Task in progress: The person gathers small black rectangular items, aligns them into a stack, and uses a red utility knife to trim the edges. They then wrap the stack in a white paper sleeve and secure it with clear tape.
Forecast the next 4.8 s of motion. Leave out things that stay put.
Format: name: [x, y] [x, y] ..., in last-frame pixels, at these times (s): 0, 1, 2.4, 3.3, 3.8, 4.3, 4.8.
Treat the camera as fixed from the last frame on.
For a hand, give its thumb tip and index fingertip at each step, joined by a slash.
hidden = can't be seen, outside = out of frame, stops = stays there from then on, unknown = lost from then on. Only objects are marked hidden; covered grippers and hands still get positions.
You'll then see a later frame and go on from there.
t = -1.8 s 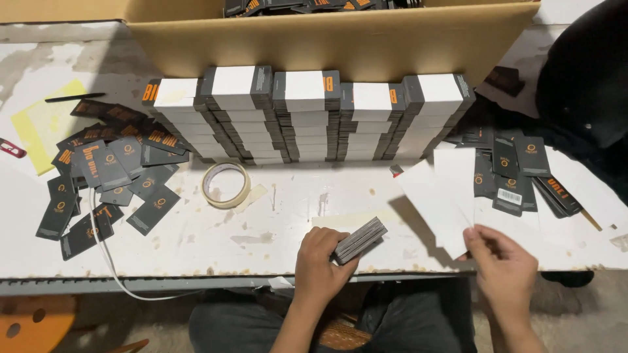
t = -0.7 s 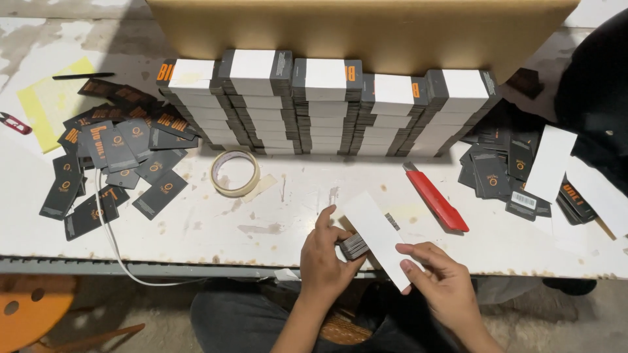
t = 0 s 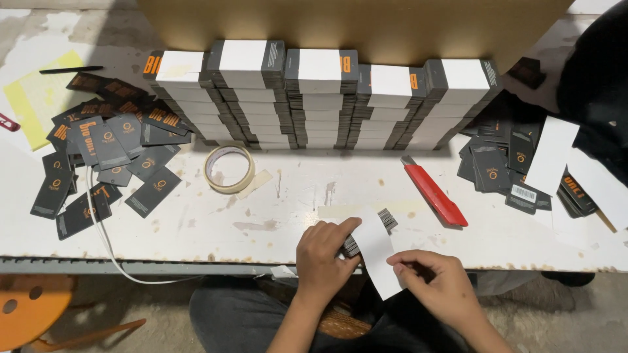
stack of black cards: [369, 233] [369, 233] [370, 231] [374, 235] [378, 232] [371, 245] [383, 272]
white paper strip: [377, 253] [377, 250] [371, 236] [380, 258] [382, 247] [373, 263] [380, 291]
left hand: [360, 245]/[357, 222] [370, 243]/[355, 227] [369, 239]/[357, 224] [363, 243]/[356, 244] [362, 247]/[355, 247] [368, 271]/[361, 258] [381, 303]/[375, 285]
right hand: [399, 266]/[390, 264] [379, 243]/[402, 243] [384, 238]/[401, 225] [373, 231]/[365, 211] [410, 252]/[421, 227] [402, 262]/[406, 258] [402, 263]/[402, 261]

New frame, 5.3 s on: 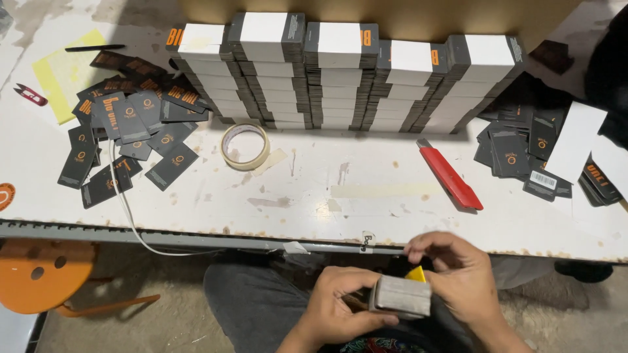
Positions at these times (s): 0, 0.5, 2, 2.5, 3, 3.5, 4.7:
stack of black cards: [402, 296] [410, 314] [361, 220] [361, 221] [362, 217] [360, 217] [376, 217]
white paper strip: [400, 314] [402, 306] [364, 219] [362, 219] [362, 217] [360, 217] [375, 217]
left hand: [403, 322]/[400, 293] [385, 298]/[390, 292] [369, 236]/[363, 199] [362, 217]/[365, 201] [369, 223]/[360, 202] [370, 224]/[361, 204] [371, 228]/[368, 213]
right hand: [408, 274]/[421, 253] [456, 341]/[408, 291] [366, 237]/[375, 223] [369, 218]/[368, 216] [366, 210]/[364, 211] [369, 216]/[364, 210] [450, 194]/[461, 173]

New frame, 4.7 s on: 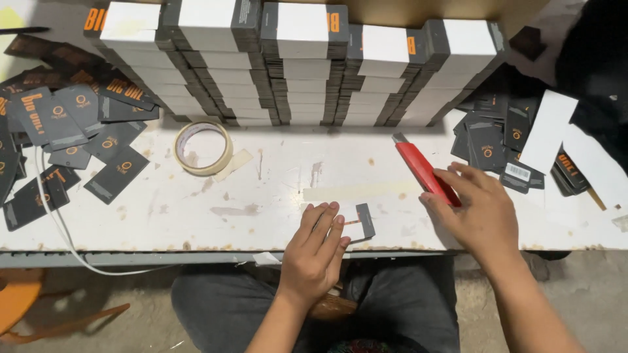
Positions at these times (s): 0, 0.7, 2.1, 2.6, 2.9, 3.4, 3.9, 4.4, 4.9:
stack of black cards: [351, 224] [274, 221] [272, 218] [272, 218] [271, 220] [270, 220] [270, 221] [269, 220] [323, 225]
white paper strip: [350, 224] [272, 222] [271, 219] [271, 219] [270, 221] [269, 221] [269, 222] [268, 222] [322, 226]
red utility knife: [426, 172] [472, 164] stops
piece of tape: [401, 191] [401, 191] [401, 191] [401, 191] [401, 191] [401, 191] [400, 187] [436, 178] [424, 186]
left hand: [347, 237]/[344, 221] [271, 237]/[261, 220] [270, 237]/[258, 220] [269, 237]/[259, 220] [269, 236]/[258, 219] [269, 237]/[258, 220] [270, 238]/[257, 221] [269, 238]/[256, 221] [335, 240]/[312, 227]
right hand: [428, 192]/[439, 169] [430, 195]/[431, 190] [426, 186]/[417, 185] [416, 182]/[415, 179] [424, 185]/[419, 181] [412, 186]/[417, 170] [417, 186]/[412, 193] [450, 176]/[444, 182] [417, 200]/[427, 198]

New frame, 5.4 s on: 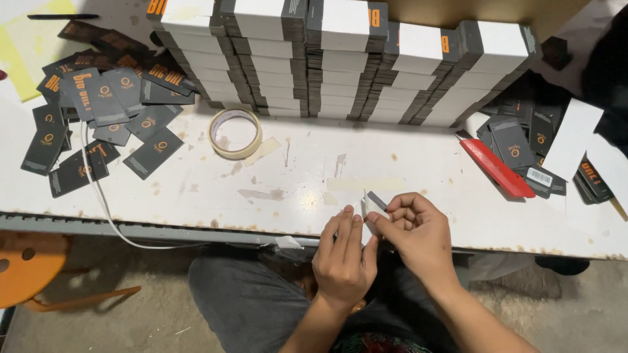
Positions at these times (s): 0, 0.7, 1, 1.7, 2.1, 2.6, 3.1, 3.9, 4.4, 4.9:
stack of black cards: [369, 216] [359, 223] [358, 223] [362, 224] [364, 220] [362, 223] [364, 220] [369, 209] [369, 211] [375, 214]
white paper strip: [369, 216] [356, 217] [350, 222] [359, 217] [361, 217] [363, 221] [364, 218] [367, 208] [367, 210] [373, 213]
piece of tape: [366, 204] [355, 212] [351, 212] [358, 214] [360, 216] [362, 220] [363, 218] [367, 215] [368, 216] [372, 218]
left hand: [374, 234]/[359, 217] [360, 226]/[343, 222] [363, 228]/[340, 224] [361, 232]/[345, 211] [364, 234]/[350, 207] [370, 231]/[350, 209] [368, 231]/[352, 209] [363, 225]/[360, 212] [360, 228]/[360, 213] [362, 224]/[360, 211]
right hand: [372, 218]/[388, 213] [358, 218]/[361, 219] [357, 217]/[352, 208] [364, 214]/[362, 201] [367, 213]/[384, 214] [382, 214]/[387, 246] [358, 212]/[372, 244] [368, 219]/[378, 243] [368, 221]/[383, 248] [373, 223]/[381, 257]

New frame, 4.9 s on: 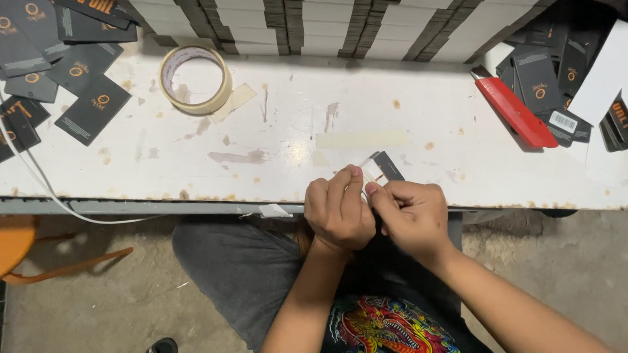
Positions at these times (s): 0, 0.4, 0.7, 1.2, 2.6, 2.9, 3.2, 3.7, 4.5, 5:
stack of black cards: [377, 176] [377, 175] [377, 176] [378, 178] [374, 178] [375, 175] [379, 180] [374, 184] [388, 198] [384, 194]
white paper strip: [374, 176] [372, 173] [374, 176] [374, 179] [373, 179] [373, 176] [377, 181] [370, 188] [387, 197] [385, 192]
piece of tape: [371, 179] [371, 177] [371, 180] [372, 185] [372, 186] [369, 175] [376, 183] [369, 189] [384, 203] hidden
left hand: [361, 189]/[357, 174] [360, 184]/[359, 171] [360, 186]/[358, 173] [348, 187]/[361, 171] [345, 190]/[360, 169] [358, 191]/[359, 171] [355, 193]/[361, 168] [370, 208]/[367, 185] [362, 215]/[375, 179] [381, 206]/[372, 181]
right hand: [373, 186]/[383, 225] [372, 186]/[384, 222] [373, 187]/[384, 224] [377, 190]/[393, 232] [388, 171]/[394, 174] [366, 195]/[396, 172] [375, 209]/[390, 150] [372, 166]/[373, 153] [384, 211]/[387, 156] [383, 216]/[376, 173]

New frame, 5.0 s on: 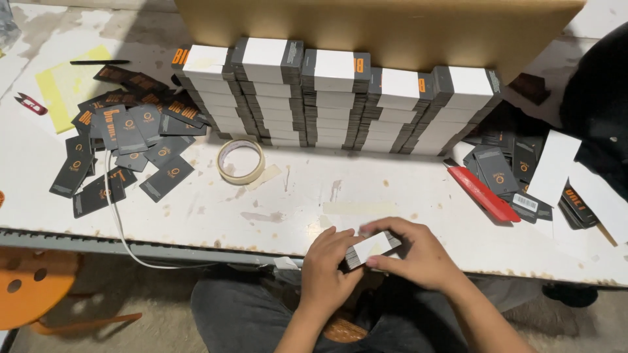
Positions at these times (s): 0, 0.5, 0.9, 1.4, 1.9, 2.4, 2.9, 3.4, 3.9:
stack of black cards: [371, 248] [368, 251] [369, 245] [346, 261] [349, 262] [377, 244] [385, 233] [386, 234] [378, 231]
white paper strip: [372, 246] [368, 251] [370, 244] [370, 244] [369, 244] [369, 244] [370, 244] [367, 243] [381, 227]
left hand: [370, 258]/[362, 238] [372, 262]/[362, 238] [372, 266]/[357, 229] [365, 258]/[353, 250] [368, 256]/[357, 235] [374, 259]/[357, 224] [392, 249]/[383, 220] [388, 251]/[378, 230] [381, 249]/[361, 208]
right hand: [368, 264]/[365, 231] [373, 240]/[362, 238] [404, 217]/[373, 193] [332, 230]/[311, 189] [334, 236]/[314, 191] [390, 255]/[383, 221] [443, 197]/[402, 144] [397, 181]/[347, 164] [401, 234]/[384, 209]

